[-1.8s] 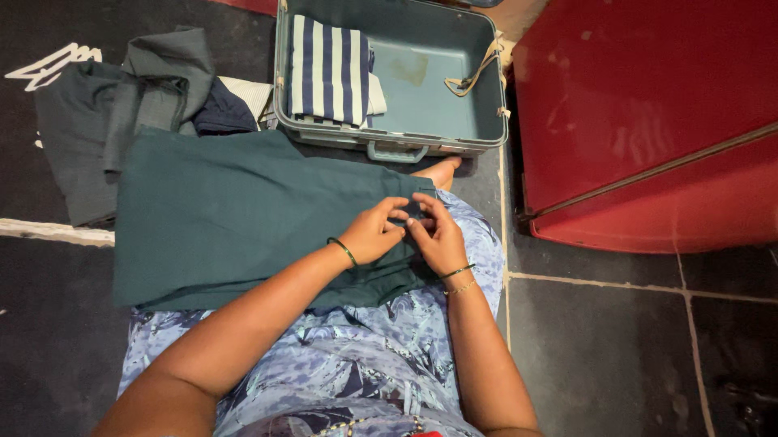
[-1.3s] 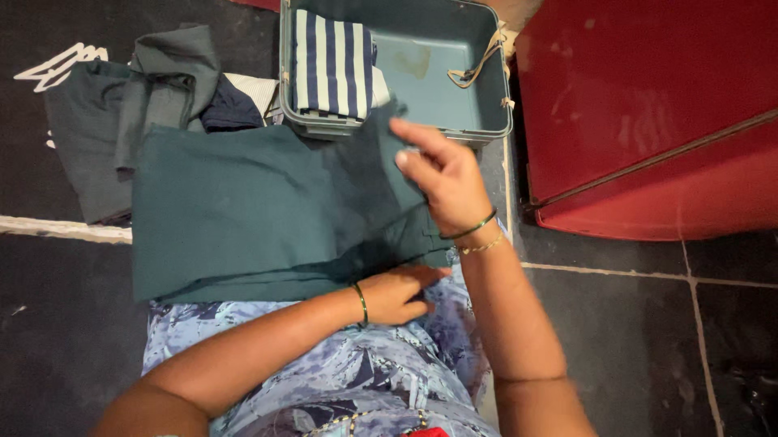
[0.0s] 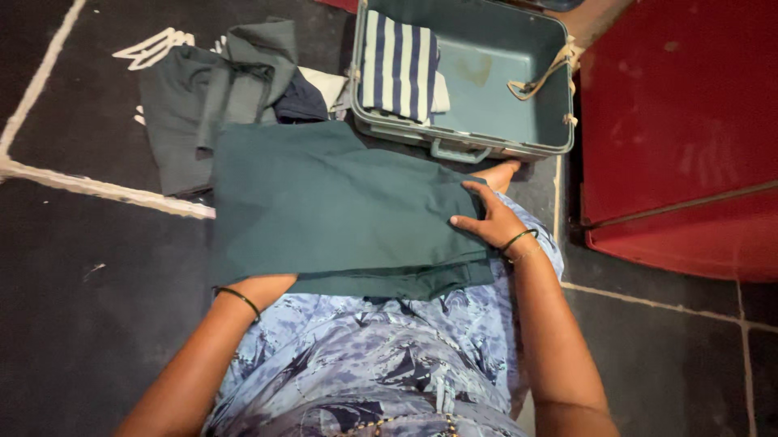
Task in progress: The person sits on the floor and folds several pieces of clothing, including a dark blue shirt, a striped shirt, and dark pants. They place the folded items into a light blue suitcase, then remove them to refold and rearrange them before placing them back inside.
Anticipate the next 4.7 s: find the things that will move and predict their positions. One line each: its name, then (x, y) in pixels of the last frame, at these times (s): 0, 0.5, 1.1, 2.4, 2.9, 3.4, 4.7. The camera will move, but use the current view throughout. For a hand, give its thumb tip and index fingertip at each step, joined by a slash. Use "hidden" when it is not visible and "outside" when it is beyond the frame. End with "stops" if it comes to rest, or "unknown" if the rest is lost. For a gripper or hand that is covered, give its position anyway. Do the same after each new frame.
dark green pants: (346, 212) (348, 190) (333, 210) (413, 206) (407, 206) (408, 211) (401, 216)
left hand: (298, 242)/(298, 231) (261, 204)/(258, 193) (193, 215)/(187, 216) (403, 275)/(401, 213) (356, 126)/(357, 115) (360, 125)/(362, 125) (313, 121)/(318, 121)
right hand: (453, 225)/(467, 184) (492, 206)/(507, 161) (329, 233)/(333, 188) (457, 217)/(468, 184) (410, 243)/(421, 217) (375, 297)/(358, 279) (446, 216)/(439, 198)

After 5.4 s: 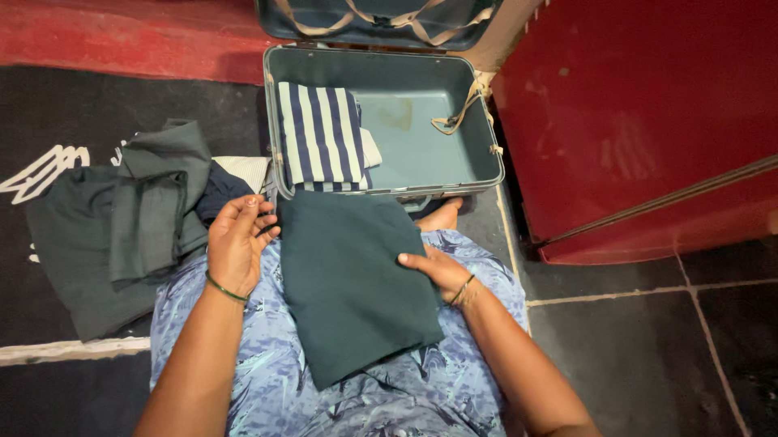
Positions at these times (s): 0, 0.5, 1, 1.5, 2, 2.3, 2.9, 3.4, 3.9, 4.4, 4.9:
dark green pants: (359, 282) (472, 200) (422, 101) (421, 136) stops
gray pinstriped trousers: (122, 225) (122, 225) (122, 225) (122, 225) (122, 225) (117, 245) outside (68, 137) (294, 179) (320, 347) (312, 350)
left hand: (251, 204)/(258, 202) (252, 206)/(260, 204) (256, 214)/(265, 213) (256, 213)/(265, 211) (243, 208)/(145, 183) (213, 226)/(111, 209) (24, 177)/(51, 165) (193, 8)/(258, 4) outside/(41, 89) (81, 398)/(109, 390) (122, 392)/(134, 385)
right hand: (402, 261)/(390, 250) (510, 200)/(534, 135) (453, 104)/(457, 60) (445, 172)/(446, 157) (417, 250)/(418, 243) (412, 240)/(412, 232) (410, 230)/(410, 224) (330, 275)/(350, 215) (530, 200)/(539, 172) (549, 350)/(534, 311) (556, 381)/(537, 358)

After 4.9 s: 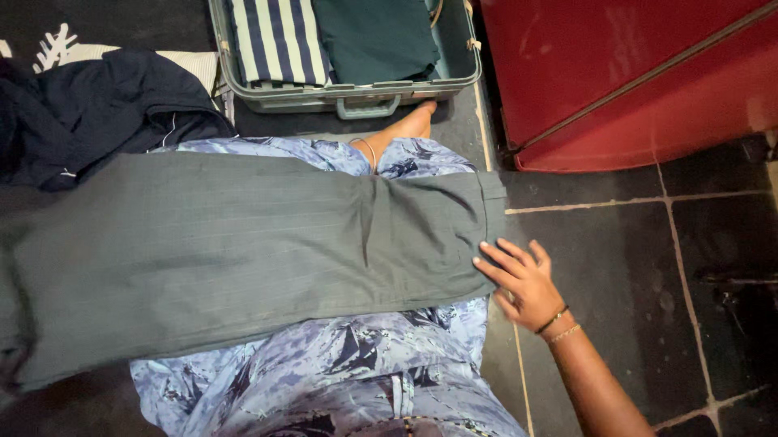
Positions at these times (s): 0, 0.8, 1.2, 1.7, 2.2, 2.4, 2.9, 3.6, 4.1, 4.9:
gray pinstriped trousers: (255, 255) (285, 199) (260, 225) (278, 229) (379, 219) (376, 215) (462, 223) (432, 210) (217, 223) (198, 256)
left hand: (81, 308)/(95, 303) (44, 300)/(39, 284) (16, 271)/(3, 242) (6, 150)/outside (400, 329)/(420, 302) (399, 328)/(420, 304) (409, 326)/(413, 292) (361, 286)/(355, 215) (222, 347)/(173, 322) (220, 331)/(198, 308)
right hand: (497, 283)/(479, 261) (594, 185)/(614, 135) (555, 201)/(574, 176) (328, 245)/(321, 207) (376, 225)/(390, 177) (386, 213)/(387, 165) (583, 230)/(590, 197) (561, 224)/(548, 225) (408, 207)/(437, 208) (345, 203)/(363, 190)

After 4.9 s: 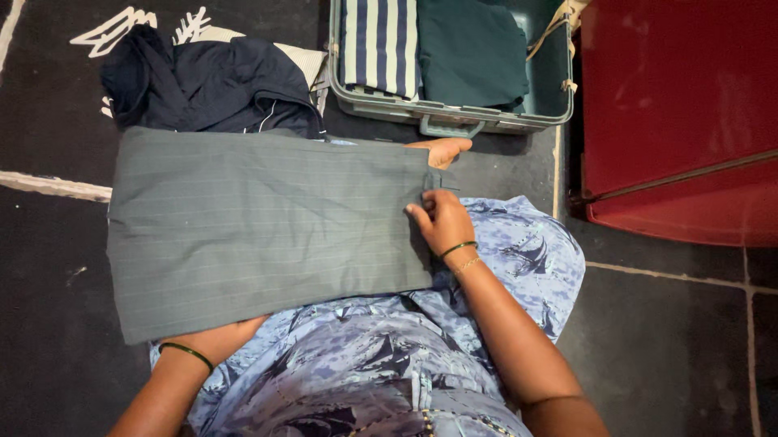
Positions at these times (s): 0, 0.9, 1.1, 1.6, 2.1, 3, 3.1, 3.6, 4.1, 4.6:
gray pinstriped trousers: (274, 228) (276, 230) (273, 228) (276, 226) (279, 226) (307, 227) (308, 223) (300, 221) (310, 219) (324, 150)
left hand: (272, 303)/(257, 276) (272, 305)/(258, 279) (271, 303)/(257, 278) (273, 302)/(258, 280) (279, 302)/(261, 273) (260, 369)/(266, 327) (243, 348)/(260, 329) (282, 211)/(260, 158) (199, 162)/(136, 136) (137, 91)/(132, 79)
right hand: (408, 208)/(427, 199) (426, 164)/(435, 172) (418, 187)/(431, 207) (404, 204)/(433, 198) (402, 237)/(406, 193) (463, 204)/(478, 175) (447, 182)/(464, 151) (338, 212)/(367, 162) (427, 188)/(445, 185) (485, 133)/(487, 112)

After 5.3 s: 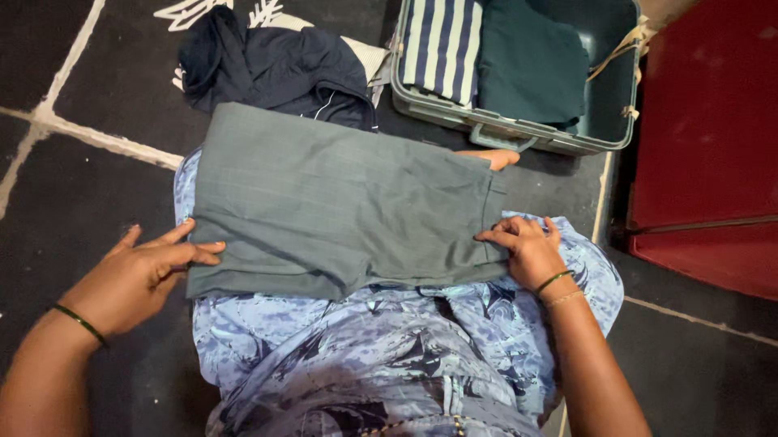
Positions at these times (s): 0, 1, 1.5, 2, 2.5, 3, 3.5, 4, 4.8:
gray pinstriped trousers: (346, 206) (343, 193) (344, 194) (350, 192) (352, 187) (353, 190) (336, 197) (350, 200) (401, 194)
left hand: (183, 277)/(211, 263) (261, 282)/(239, 256) (242, 268)/(232, 266) (289, 261)/(301, 229) (277, 260)/(300, 239) (243, 272)/(286, 241) (375, 238)/(381, 178) (294, 204)/(264, 162) (431, 253)/(417, 174)
right hand: (515, 252)/(481, 239) (377, 247)/(377, 232) (390, 239)/(391, 230) (370, 273)/(366, 269) (348, 270)/(353, 231) (373, 273)/(359, 264) (386, 235)/(394, 193) (402, 239)/(419, 193) (457, 193)/(432, 171)

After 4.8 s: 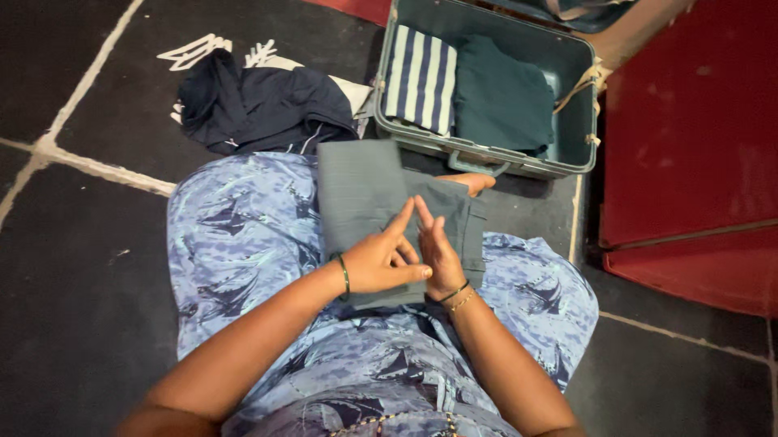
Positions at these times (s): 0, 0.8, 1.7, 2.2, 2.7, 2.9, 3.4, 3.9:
gray pinstriped trousers: (389, 218) (403, 220) (415, 241) (409, 232) (422, 223) (500, 157) (526, 71) (508, 97)
left hand: (418, 273)/(403, 199) (363, 312)/(399, 260) (352, 218)/(371, 235) (375, 205)/(418, 229) (408, 214)/(434, 228) (429, 253)/(441, 263) (428, 240)/(440, 251) (433, 238)/(443, 246)
right hand: (441, 216)/(417, 196) (444, 256)/(451, 199) (457, 225)/(457, 228) (465, 223)/(454, 219) (482, 220)/(504, 168) (542, 143)/(552, 114) (581, 68)/(588, 47) (566, 141)/(564, 138)

